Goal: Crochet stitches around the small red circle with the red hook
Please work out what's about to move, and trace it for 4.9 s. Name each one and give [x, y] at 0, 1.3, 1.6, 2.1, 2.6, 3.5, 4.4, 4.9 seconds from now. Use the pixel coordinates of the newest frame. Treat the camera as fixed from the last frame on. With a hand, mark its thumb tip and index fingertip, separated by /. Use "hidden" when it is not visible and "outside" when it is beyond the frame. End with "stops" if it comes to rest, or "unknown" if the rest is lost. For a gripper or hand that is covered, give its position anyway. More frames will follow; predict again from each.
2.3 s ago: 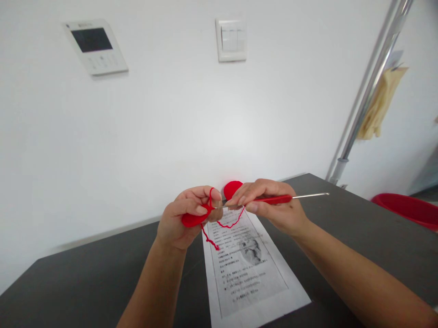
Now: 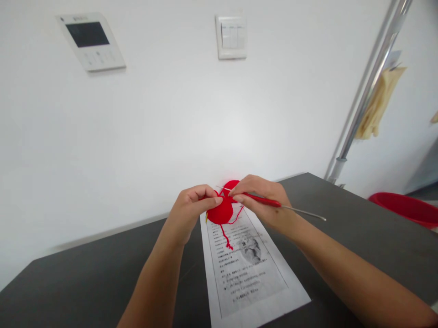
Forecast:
small red crocheted circle: [220, 210] [232, 194] [231, 197] [233, 199] [233, 207] [229, 207] [237, 203] [230, 198]
red-handled crochet hook: [265, 200] [230, 239] stops
left hand: [226, 198]/[218, 207] [204, 177]/[204, 179] [201, 182]/[205, 176] [225, 191]/[227, 198] [229, 188]/[224, 202] [230, 190]/[226, 200] [233, 191]/[226, 199] [224, 189]/[225, 196]
right hand: [233, 198]/[229, 200] [238, 184]/[239, 192] [237, 188]/[238, 197] [235, 191]/[235, 199] [232, 193]/[236, 208] [231, 200]/[233, 210] [234, 188]/[240, 202] [232, 194]/[235, 203]

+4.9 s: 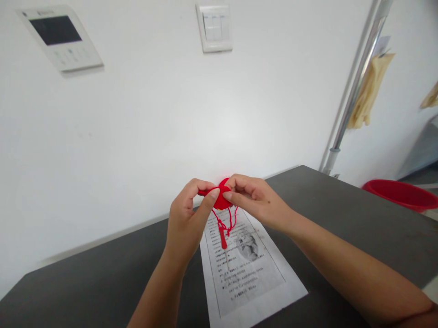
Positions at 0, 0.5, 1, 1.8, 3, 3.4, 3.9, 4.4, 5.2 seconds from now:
small red crocheted circle: [221, 198] [221, 201] [220, 206] [224, 202] [227, 202] [228, 205] [220, 197] stops
left hand: [214, 188]/[216, 196] [212, 186]/[214, 201] [217, 189]/[210, 206] [216, 194]/[218, 196] [220, 192]/[218, 196] [221, 192]/[218, 186] [211, 187]/[216, 188] [217, 188]/[218, 198] [215, 187]/[213, 197]

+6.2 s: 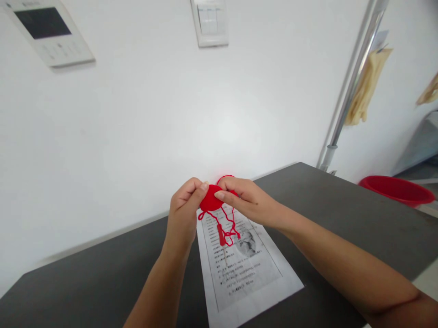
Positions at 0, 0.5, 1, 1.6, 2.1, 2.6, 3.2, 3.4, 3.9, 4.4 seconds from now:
small red crocheted circle: [211, 198] [212, 188] [215, 189] [194, 175] [197, 176] [196, 175] [212, 187] stops
red-handled crochet hook: [222, 237] [222, 237] [222, 237] [222, 237] [221, 236] [219, 235] [246, 162] [245, 164] [245, 166] [248, 168]
left hand: [211, 183]/[206, 201] [217, 191]/[213, 193] [217, 191]/[211, 195] [201, 179]/[197, 186] [200, 179]/[197, 188] [196, 179]/[193, 188] [208, 185]/[206, 196] [209, 186]/[207, 197] [206, 188]/[206, 199] [207, 189]/[206, 201]
right hand: [213, 190]/[228, 203] [213, 191]/[221, 201] [213, 190]/[219, 198] [220, 182]/[221, 199] [222, 235]/[212, 230] [220, 229]/[210, 239] [243, 161]/[243, 163] [243, 162]/[242, 166] [241, 164]/[240, 167] [240, 166]/[239, 172]

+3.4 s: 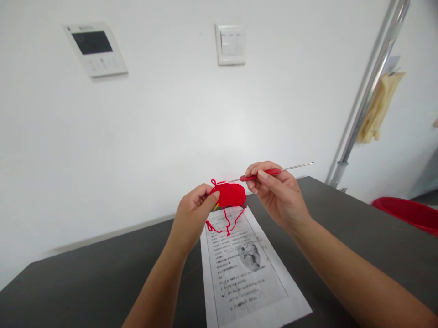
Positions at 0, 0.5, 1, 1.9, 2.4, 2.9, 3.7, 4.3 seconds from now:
small red crocheted circle: [222, 195] [221, 195] [222, 196] [236, 209] [245, 205] [247, 210] [250, 206] [244, 200]
red-handled crochet hook: [262, 174] [262, 176] [265, 178] [256, 179] [266, 175] [250, 177] [252, 173] [278, 184]
left hand: [220, 192]/[217, 203] [217, 194]/[216, 205] [217, 195]/[216, 207] [234, 200]/[228, 210] [224, 195]/[227, 209] [208, 190]/[212, 199] [197, 176]/[218, 177] [223, 193]/[233, 197]
right hand: [257, 172]/[255, 175] [255, 173]/[253, 177] [253, 176]/[252, 181] [233, 188]/[230, 194] [241, 180]/[233, 186] [234, 189]/[234, 200] [232, 191]/[236, 201] [248, 185]/[240, 190]

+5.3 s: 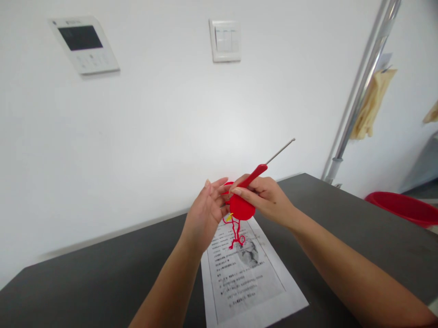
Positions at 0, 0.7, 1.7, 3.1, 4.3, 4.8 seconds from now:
small red crocheted circle: [242, 206] [236, 203] [230, 211] [221, 211] [219, 202] [224, 205]
red-handled crochet hook: [251, 178] [259, 185] [267, 222] [275, 195] [260, 216] [258, 224]
left hand: [210, 176]/[229, 180] [225, 197]/[228, 196] [237, 199]/[233, 185] [219, 202]/[225, 193] [216, 196]/[221, 187] [229, 193]/[222, 183]
right hand: [232, 188]/[228, 198] [234, 190]/[228, 195] [240, 206]/[230, 206] [243, 201]/[243, 207] [231, 208]/[225, 208] [230, 206]/[224, 201]

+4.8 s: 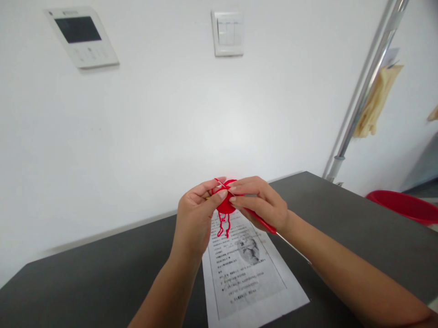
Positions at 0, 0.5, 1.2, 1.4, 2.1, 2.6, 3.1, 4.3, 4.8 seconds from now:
small red crocheted circle: [227, 202] [218, 194] [221, 202] [221, 208] [219, 206] [223, 196] [217, 208] [196, 212] [198, 216]
red-handled crochet hook: [261, 221] [254, 208] [267, 180] [268, 200] [266, 205] [252, 216] [258, 211] [274, 218] [279, 216]
left hand: [232, 190]/[224, 180] [214, 187]/[217, 177] [222, 194]/[221, 189] [227, 200]/[223, 193] [229, 196]/[228, 183] [227, 189]/[219, 175] [225, 198]/[229, 185] [209, 206]/[220, 193] [212, 210]/[222, 198]
right hand: [232, 204]/[226, 198] [230, 199]/[223, 198] [241, 187]/[241, 190] [236, 203]/[231, 202] [231, 203]/[226, 204] [227, 200]/[224, 198] [226, 206]/[223, 206] [242, 219]/[231, 223] [244, 218]/[237, 222]

